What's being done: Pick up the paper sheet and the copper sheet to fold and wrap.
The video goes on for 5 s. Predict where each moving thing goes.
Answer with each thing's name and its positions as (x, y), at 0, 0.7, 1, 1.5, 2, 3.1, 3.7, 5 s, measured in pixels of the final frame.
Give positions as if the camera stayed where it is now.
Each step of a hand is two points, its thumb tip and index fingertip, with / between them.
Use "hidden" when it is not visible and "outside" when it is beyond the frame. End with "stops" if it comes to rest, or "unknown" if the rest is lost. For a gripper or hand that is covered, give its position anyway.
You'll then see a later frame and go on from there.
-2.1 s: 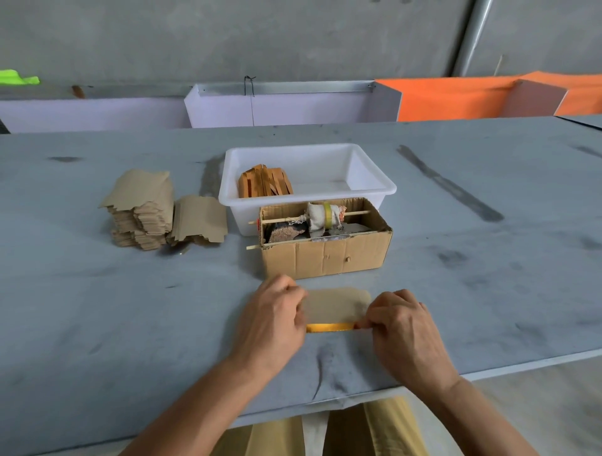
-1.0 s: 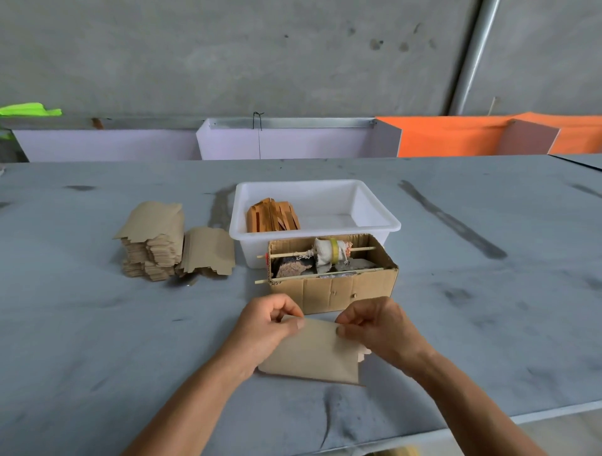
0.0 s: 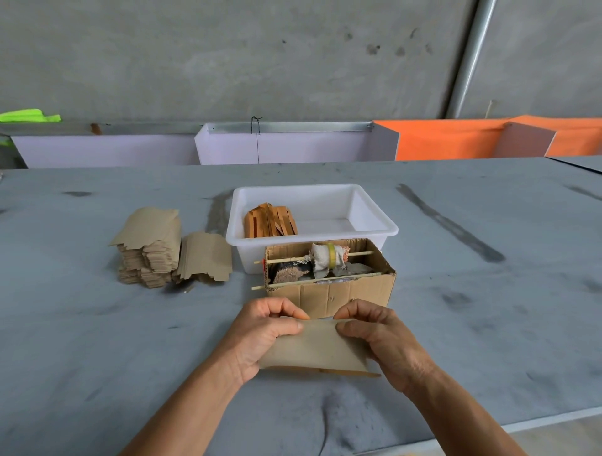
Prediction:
copper foil sheet with brown paper backing: (319, 347) (322, 341) (327, 339) (324, 347) (320, 358) (314, 370) (316, 367) (335, 301)
left hand: (303, 330)/(309, 323) (303, 325)/(317, 317) (308, 322)/(319, 315) (304, 323)/(319, 319) (304, 328)/(318, 330) (321, 332)/(320, 339) (295, 338)/(307, 333) (309, 300)/(312, 301)
right hand: (335, 328)/(334, 325) (337, 322)/(336, 321) (341, 321)/(338, 319) (340, 319)/(335, 324) (331, 340)/(336, 332) (320, 338)/(324, 343) (345, 346)/(337, 331) (362, 315)/(356, 324)

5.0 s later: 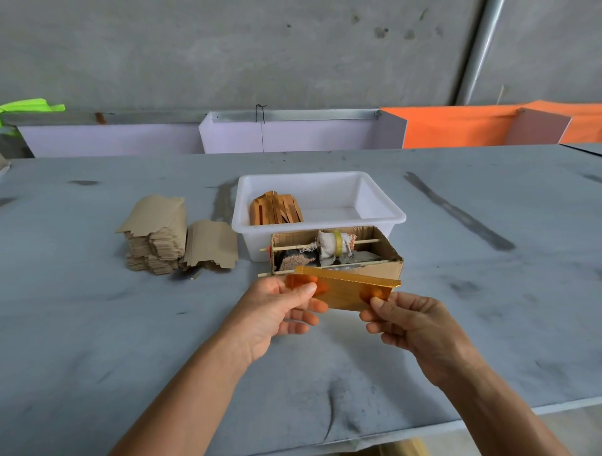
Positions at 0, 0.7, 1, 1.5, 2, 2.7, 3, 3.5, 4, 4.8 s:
copper foil sheet with brown paper backing: (342, 288) (335, 283) (333, 283) (328, 276) (325, 280) (314, 280) (322, 280) (344, 302) (343, 317) (333, 318)
left hand: (316, 287)/(319, 288) (313, 290)/(313, 290) (311, 289)/(312, 288) (311, 285)/(290, 264) (332, 289)/(314, 273) (305, 285)/(299, 284) (298, 284)/(305, 284) (313, 319)/(332, 301) (334, 325)/(336, 321) (334, 332)/(334, 306)
right hand: (370, 301)/(364, 310) (368, 298)/(365, 303) (367, 301)/(369, 301) (364, 288)/(381, 269) (329, 289)/(346, 280) (357, 286)/(351, 290) (363, 290)/(365, 285) (363, 294)/(359, 289) (356, 307)/(349, 312) (340, 321)/(333, 320)

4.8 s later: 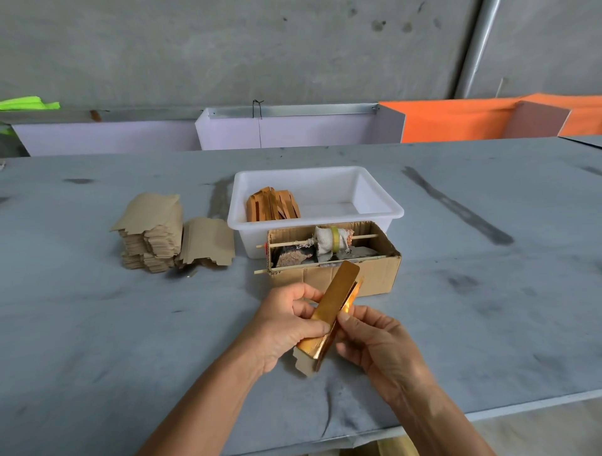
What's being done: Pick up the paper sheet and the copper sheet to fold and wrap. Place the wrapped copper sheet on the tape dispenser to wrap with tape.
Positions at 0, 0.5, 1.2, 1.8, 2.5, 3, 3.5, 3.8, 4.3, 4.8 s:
copper foil sheet with brown paper backing: (329, 315) (336, 311) (318, 278) (277, 268) (269, 266) (296, 269) (308, 272) (295, 269) stops
left hand: (330, 329)/(330, 303) (329, 342)/(328, 305) (314, 290)/(314, 289) (275, 276)/(270, 274) (268, 274)/(264, 274) (295, 276)/(291, 273) (310, 275)/(302, 284) (294, 272)/(288, 275) (286, 269)/(282, 283) (285, 270)/(280, 280)
right hand: (336, 318)/(328, 317) (340, 310)/(349, 320) (340, 288)/(342, 290) (355, 243)/(350, 247) (338, 256)/(339, 249) (349, 240)/(339, 236) (345, 248)/(343, 231) (346, 246)/(341, 233) (338, 241)/(334, 227) (346, 254)/(353, 241)

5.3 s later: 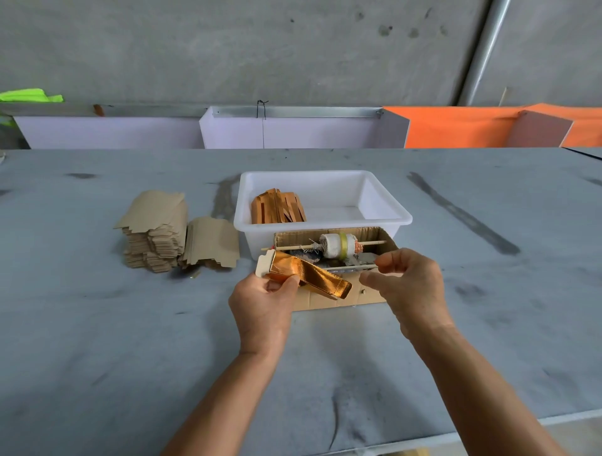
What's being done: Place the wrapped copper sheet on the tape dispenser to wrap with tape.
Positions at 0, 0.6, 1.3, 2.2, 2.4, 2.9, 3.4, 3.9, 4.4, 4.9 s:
copper foil sheet with brown paper backing: (305, 274) (304, 274) (312, 288) (307, 299) (304, 298) (306, 298) (305, 299) (304, 309) (303, 305) (305, 301)
left hand: (294, 274)/(294, 283) (295, 273)/(295, 281) (312, 295)/(308, 297) (313, 305)/(313, 303) (311, 305)/(309, 302) (312, 304)/(311, 302) (314, 305)/(312, 299) (330, 306)/(316, 297) (314, 299)/(297, 297) (312, 293)/(294, 289)
right hand: (355, 274)/(373, 265) (357, 280)/(372, 272) (343, 302)/(362, 295) (319, 309)/(332, 300) (317, 310)/(331, 301) (319, 310)/(333, 305) (319, 311)/(334, 303) (319, 320)/(332, 308) (318, 314)/(328, 306) (317, 313)/(343, 309)

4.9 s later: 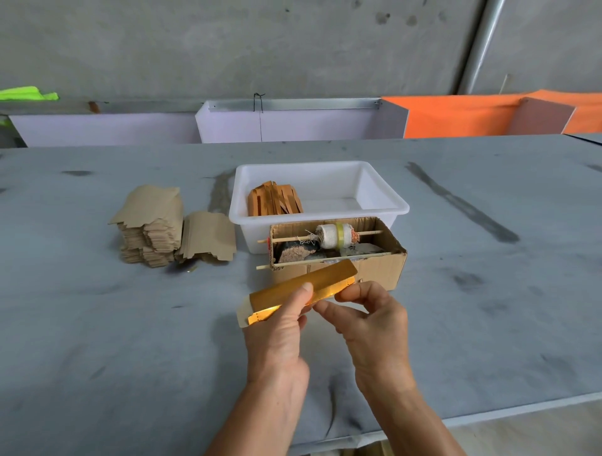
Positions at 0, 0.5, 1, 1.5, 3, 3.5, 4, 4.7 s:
copper foil sheet with brown paper backing: (299, 291) (307, 295) (311, 295) (325, 296) (339, 282) (331, 265) (328, 261) (285, 196)
left hand: (306, 284)/(289, 280) (315, 286)/(300, 291) (325, 294)/(309, 292) (327, 300)/(320, 298) (332, 297)/(317, 282) (343, 293)/(340, 285) (339, 289)/(328, 281) (283, 213)/(280, 211)
right hand: (311, 303)/(337, 299) (322, 306)/(341, 291) (326, 314)/(327, 306) (331, 297)/(336, 302) (336, 277)/(329, 275) (332, 274)/(313, 261) (328, 273)/(306, 264) (288, 203)/(287, 203)

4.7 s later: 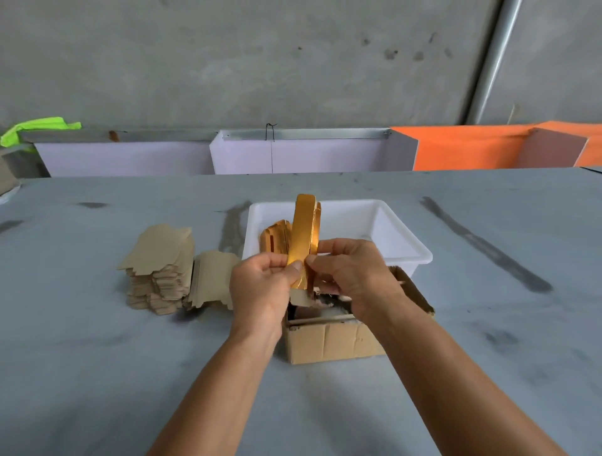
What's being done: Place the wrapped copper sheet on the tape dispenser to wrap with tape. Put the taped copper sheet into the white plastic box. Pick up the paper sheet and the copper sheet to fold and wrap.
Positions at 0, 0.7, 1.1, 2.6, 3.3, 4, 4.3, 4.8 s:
copper foil sheet with brown paper backing: (303, 244) (281, 234) hidden hidden hidden hidden hidden hidden
copper foil sheet with brown paper backing: (213, 277) (213, 277) hidden (269, 308) (346, 376) (346, 388) (347, 389) (353, 391)
left hand: (301, 262)/(298, 261) (258, 233)/(267, 221) (220, 250)/(233, 225) (220, 284)/(214, 275) (303, 399)/(300, 403) (313, 402)/(311, 417) (311, 401)/(308, 415) (317, 416)/(328, 434)
right hand: (306, 253)/(305, 252) (292, 230)/(292, 228) (251, 228)/(251, 227) (285, 294)/(293, 315) (391, 381)/(392, 389) (381, 417)/(398, 431) (379, 417)/(394, 423) (383, 416)/(383, 421)

